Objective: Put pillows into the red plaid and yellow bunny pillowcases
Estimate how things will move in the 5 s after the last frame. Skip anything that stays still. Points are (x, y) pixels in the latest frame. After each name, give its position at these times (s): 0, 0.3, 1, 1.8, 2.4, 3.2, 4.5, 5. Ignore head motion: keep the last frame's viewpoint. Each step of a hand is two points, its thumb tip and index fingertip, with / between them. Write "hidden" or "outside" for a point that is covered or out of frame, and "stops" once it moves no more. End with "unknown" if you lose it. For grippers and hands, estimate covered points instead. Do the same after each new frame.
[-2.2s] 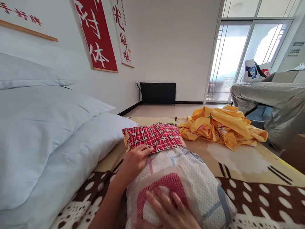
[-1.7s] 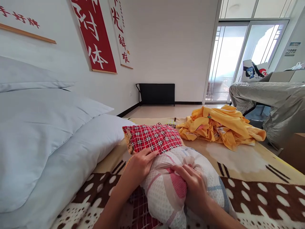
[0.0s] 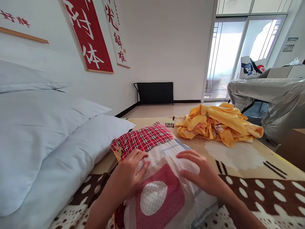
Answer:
red plaid pillowcase: (142, 139) (141, 139) (143, 137) (141, 149) (141, 148) (148, 140) (150, 135) (167, 123)
white pillow with pink and blue pattern: (169, 184) (168, 183) (151, 184) (161, 203) (165, 204) (165, 186) (181, 165) (184, 168)
left hand: (148, 161)/(149, 160) (145, 157)/(147, 151) (142, 151)/(147, 148) (161, 176)/(165, 182) (164, 186)/(168, 193) (146, 154)/(150, 155) (149, 157)/(146, 166) (162, 166)/(169, 164)
right hand: (180, 174)/(177, 161) (182, 167)/(182, 150) (162, 220)/(147, 198) (155, 211)/(145, 202) (166, 205)/(156, 186) (150, 214)/(141, 201) (192, 158)/(189, 148) unknown

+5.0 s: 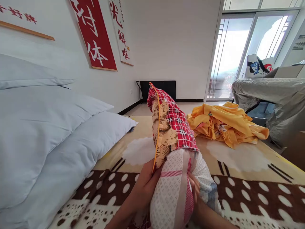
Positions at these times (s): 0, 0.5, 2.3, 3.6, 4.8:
red plaid pillowcase: (169, 121) (151, 134) (133, 167) (160, 142) (153, 134)
white pillow with pink and blue pattern: (186, 168) (189, 171) (199, 215) (179, 194) (148, 184)
left hand: (163, 165)/(171, 163) (173, 187)/(165, 199) (188, 208)/(187, 207) (138, 178)/(146, 176) (134, 157)/(141, 149)

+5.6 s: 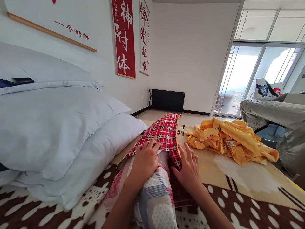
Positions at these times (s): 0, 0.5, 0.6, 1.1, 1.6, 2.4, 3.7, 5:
red plaid pillowcase: (162, 134) (172, 135) (173, 133) (177, 132) (172, 135) (175, 138) (184, 142) (179, 133)
white pillow with pink and blue pattern: (150, 191) (162, 177) (160, 174) (153, 167) (153, 168) (178, 171) (204, 166) (174, 157)
left hand: (154, 154)/(162, 146) (176, 201)/(193, 186) (180, 200)/(192, 176) (171, 161)/(176, 149) (180, 168)/(183, 154) (172, 164)/(177, 157) (187, 167)/(183, 175) (162, 148)/(164, 141)
right hand: (177, 167)/(176, 151) (191, 161)/(190, 165) (192, 160)/(192, 163) (195, 165)/(197, 165) (204, 160)/(198, 159) (181, 183)/(174, 181) (192, 164)/(189, 159) (172, 176)/(180, 157)

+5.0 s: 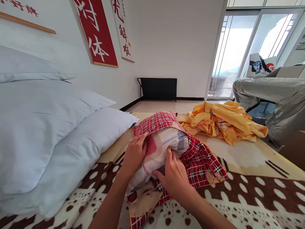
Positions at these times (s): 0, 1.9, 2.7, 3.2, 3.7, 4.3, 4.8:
red plaid pillowcase: (164, 124) (161, 135) (158, 137) (160, 140) (164, 138) (167, 128) (165, 128)
white pillow with pink and blue pattern: (160, 149) (175, 152) (175, 149) (138, 186) (142, 168) (173, 146) (174, 145)
left hand: (146, 142)/(149, 134) (169, 153)/(172, 155) (162, 150)/(165, 150) (177, 166)/(183, 165) (172, 155)/(178, 154) (162, 151)/(160, 135) (153, 146)/(152, 134)
right hand: (158, 170)/(167, 149) (169, 162)/(167, 150) (152, 179)/(155, 159) (170, 166)/(161, 167) (167, 158)/(165, 158) (178, 147)/(182, 135) (172, 161)/(170, 167)

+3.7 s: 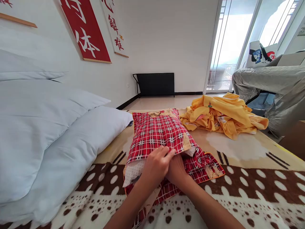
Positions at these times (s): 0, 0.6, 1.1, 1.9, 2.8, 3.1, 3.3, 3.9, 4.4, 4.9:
red plaid pillowcase: (160, 137) (163, 126) (161, 126) (162, 130) (160, 159) stops
white pillow with pink and blue pattern: (138, 169) (171, 144) (171, 143) (168, 144) (160, 148) (158, 144) (157, 143) (158, 144) (161, 151) hidden
left hand: (169, 155)/(175, 153) (158, 150)/(156, 133) (148, 145)/(148, 133) (148, 148)/(146, 133) (135, 154)/(133, 161) (125, 146)/(127, 152) (119, 143)/(120, 151) (127, 149)/(122, 159) (156, 163)/(156, 168) (139, 151)/(139, 153)
right hand: (164, 157)/(163, 157) (176, 145)/(180, 132) (169, 160)/(168, 166) (170, 157)/(176, 164) (188, 143)/(201, 150) (192, 139)/(202, 150) (196, 136)/(198, 145) (194, 145)/(194, 145) (192, 146)/(193, 148) (188, 151)/(188, 149)

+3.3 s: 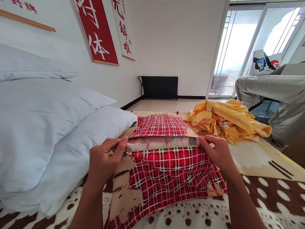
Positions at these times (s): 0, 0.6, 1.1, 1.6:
white pillow with pink and blue pattern: (162, 143) (162, 144) (165, 151) hidden
left hand: (127, 141)/(127, 149) (134, 147)/(128, 156) (160, 162)/(160, 167) (145, 150)/(144, 152)
right hand: (199, 138)/(201, 148) (197, 147)/(197, 147) (195, 148)/(196, 150) (191, 153)/(190, 152)

